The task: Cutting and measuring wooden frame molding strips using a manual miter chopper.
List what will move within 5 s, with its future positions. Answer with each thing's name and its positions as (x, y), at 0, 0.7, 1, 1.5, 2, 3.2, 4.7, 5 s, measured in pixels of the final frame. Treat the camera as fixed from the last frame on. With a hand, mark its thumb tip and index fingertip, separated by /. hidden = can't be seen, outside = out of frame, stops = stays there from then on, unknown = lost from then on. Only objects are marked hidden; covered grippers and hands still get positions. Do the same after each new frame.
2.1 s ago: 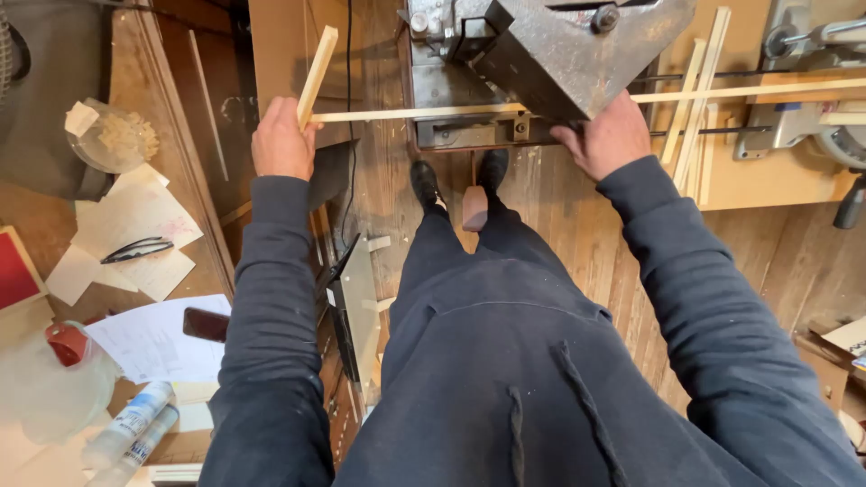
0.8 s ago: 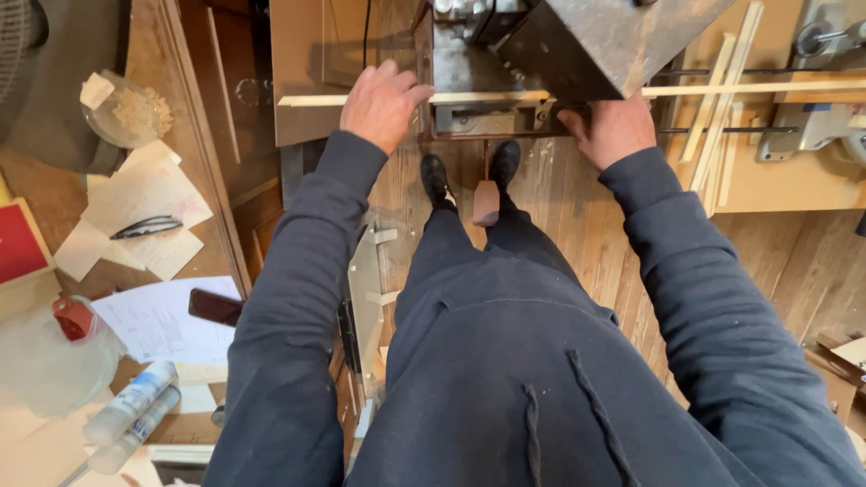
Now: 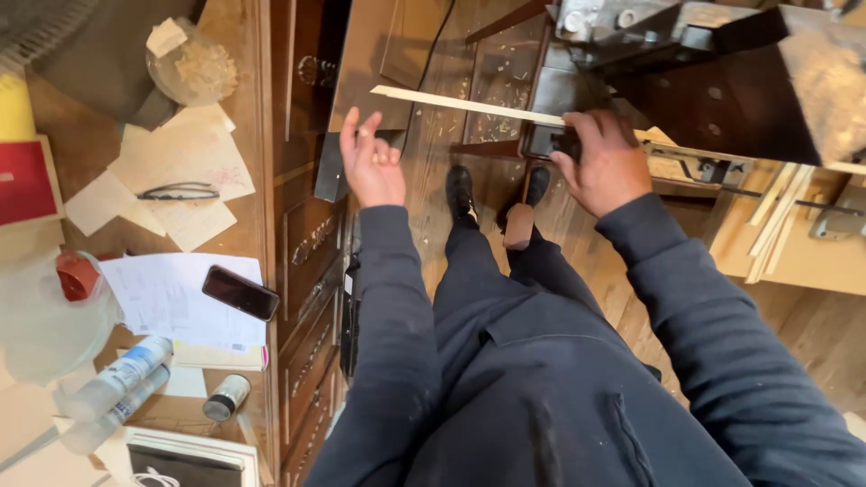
short mitered wooden molding strips: (521, 115) (512, 121) (508, 122) (504, 124) (505, 123) (534, 111) (529, 105) (532, 112)
long wooden molding strip: (656, 138) (653, 150) (647, 154) (646, 154) (648, 156) (661, 132) (758, 144) (779, 155)
left hand: (364, 130)/(351, 109) (388, 113)/(383, 97) (394, 111)/(384, 99) (393, 113)/(389, 99) (397, 108)/(393, 93) (477, 219)/(487, 206) (554, 111)/(566, 108) (560, 126)/(569, 117)
right hand: (556, 154)/(570, 119) (554, 158)/(559, 126) (557, 163)/(553, 127) (551, 165)/(546, 130) (555, 166)/(549, 128) (563, 167)/(584, 114) (574, 153)/(588, 115) (580, 158)/(587, 120)

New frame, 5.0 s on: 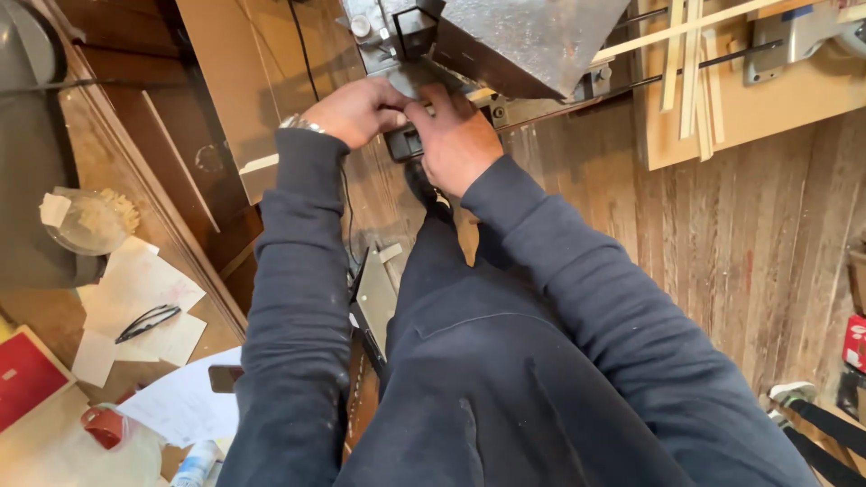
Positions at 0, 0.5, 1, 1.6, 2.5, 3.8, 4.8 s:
long wooden molding strip: (609, 53) (617, 49) (637, 41) (642, 41) (611, 37) (647, 30) (636, 29)
left hand: (401, 123)/(409, 109) (397, 118)/(411, 101) (399, 119)/(419, 103) (397, 123)/(416, 106) (415, 100)/(419, 77) (406, 102)/(415, 86) (407, 100)/(429, 90)
right hand: (427, 148)/(410, 113) (426, 193)/(408, 157) (485, 259)/(482, 248) (492, 247)/(489, 234) (685, 132)/(679, 131) (574, 69)/(582, 58) (531, 73)/(527, 43)

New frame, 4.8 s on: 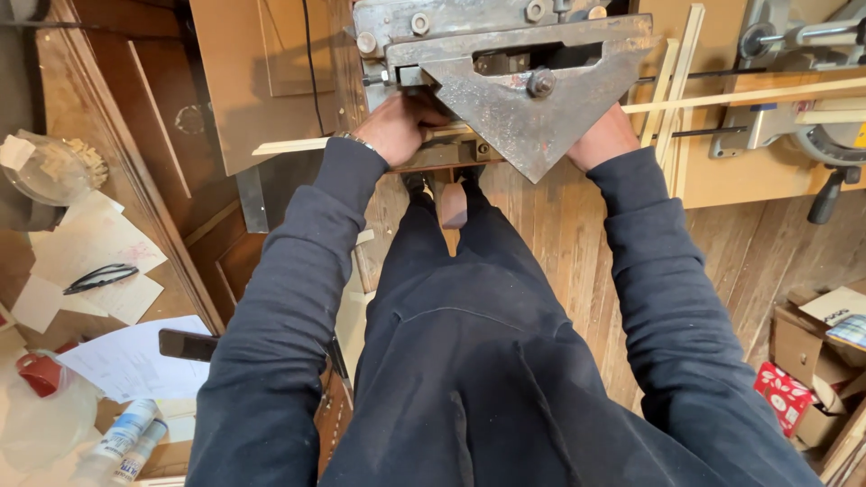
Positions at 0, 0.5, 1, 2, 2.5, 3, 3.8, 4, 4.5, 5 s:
long wooden molding strip: (649, 107) (645, 102) (640, 99) (634, 95) (637, 86) (635, 91) stops
left hand: (421, 129)/(444, 123) (429, 130)/(442, 119) (423, 123)/(430, 110) (426, 125)/(431, 108) (432, 123)/(445, 109) (429, 116)/(447, 106) (430, 125)/(444, 113) stops
right hand: (545, 126)/(546, 97) (548, 124)/(548, 100) (525, 128)/(528, 101) (535, 133)/(527, 114) (538, 126)/(530, 105) (543, 123)/(533, 103) (545, 131)/(533, 119) (544, 133)/(533, 119) (545, 126)/(536, 111) (544, 124)/(536, 114)

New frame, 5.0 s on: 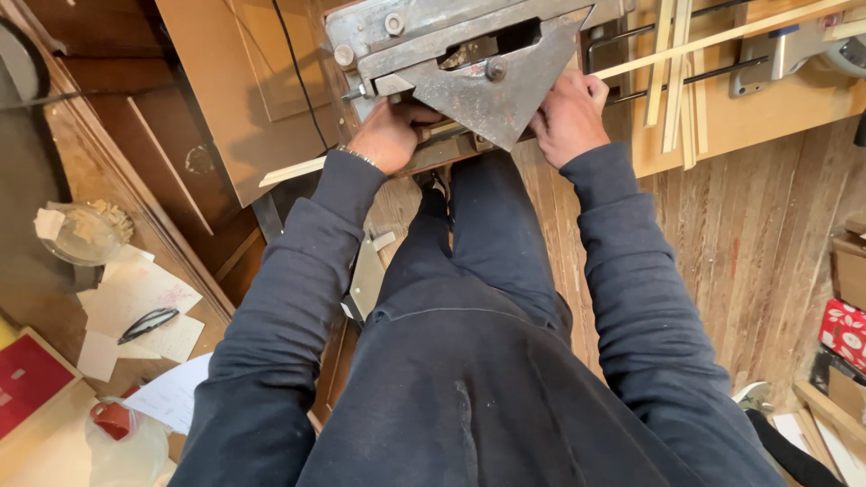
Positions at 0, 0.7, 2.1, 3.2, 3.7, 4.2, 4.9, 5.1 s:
left hand: (429, 133)/(438, 116) (428, 135)/(429, 114) (409, 121)/(431, 112) (416, 118)/(433, 110) (417, 127)/(427, 116) (407, 120)/(427, 110) (415, 128)/(425, 112) (419, 126)/(429, 111)

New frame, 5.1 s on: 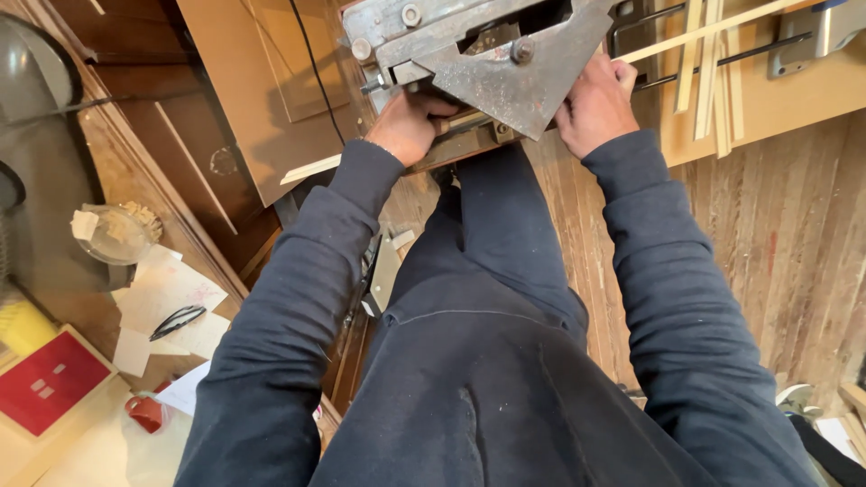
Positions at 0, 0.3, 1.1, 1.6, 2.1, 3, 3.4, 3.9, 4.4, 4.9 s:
short mitered wooden molding strips: (388, 146) (389, 144) (386, 146) (395, 151) (394, 145) (349, 200) (385, 216) (435, 271) (531, 306) (573, 271)
long wooden molding strip: (647, 51) (646, 48) (648, 49) (657, 54) (652, 58) (677, 51) (720, 66) (814, 42) (840, 49) (719, 78)
left hand: (442, 126)/(452, 110) (443, 122)/(454, 107) (447, 123)/(456, 110) (437, 123)/(450, 114) (445, 116)/(455, 106) (345, 169)/(360, 138) (354, 183)/(366, 159) (405, 250)/(417, 225) (498, 294)/(499, 264) (550, 253)/(556, 220)
right hand: (554, 103)/(545, 85) (552, 102)/(545, 94) (555, 102)/(548, 89) (551, 97)/(548, 85) (547, 103)/(544, 86) (559, 107)/(550, 79) (556, 107)/(551, 86) (564, 95)/(560, 82) (603, 89)/(613, 80) (707, 66)/(698, 69)

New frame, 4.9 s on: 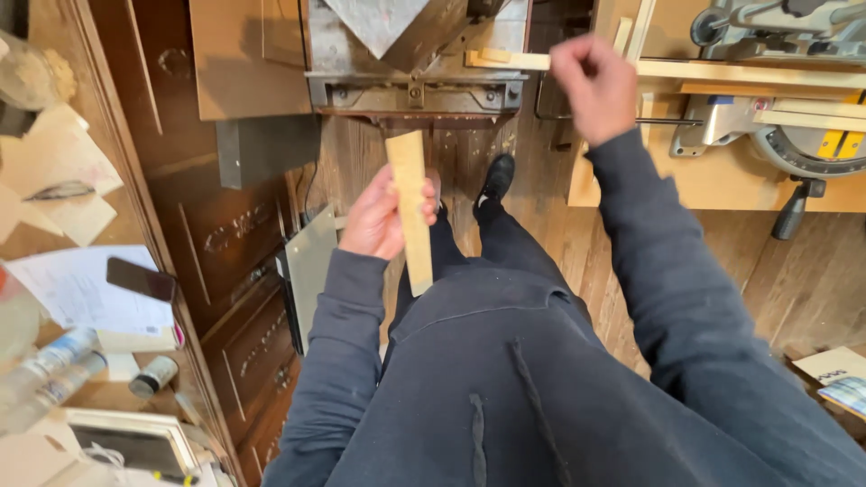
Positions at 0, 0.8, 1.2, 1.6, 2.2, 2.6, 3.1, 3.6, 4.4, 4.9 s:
short mitered wooden molding strips: (413, 212) (398, 191) (428, 215) (451, 200) (520, 164) (537, 214) (536, 231) (549, 224) (614, 229) (679, 212)
small wooden offcut: hidden (504, 208) (482, 211) (536, 154) (578, 232) (634, 198) (686, 167) (724, 144) stops
left hand: (391, 184)/(410, 160) (455, 220)/(488, 204) (418, 223)/(423, 198) (433, 228)/(438, 229) (517, 191)/(539, 162) (501, 224)/(528, 199) (508, 240)/(517, 226) (520, 237)/(524, 225) (582, 247)/(577, 234) (561, 234)/(560, 201)
right hand: (557, 57)/(556, 64) (489, 212)/(478, 204) (487, 210)/(479, 204) (568, 143)/(558, 134) (580, 210)/(574, 199) (522, 235)/(514, 223) (580, 230)/(578, 224) (650, 180)/(659, 178) (613, 229)/(595, 222) (675, 200)/(674, 201)

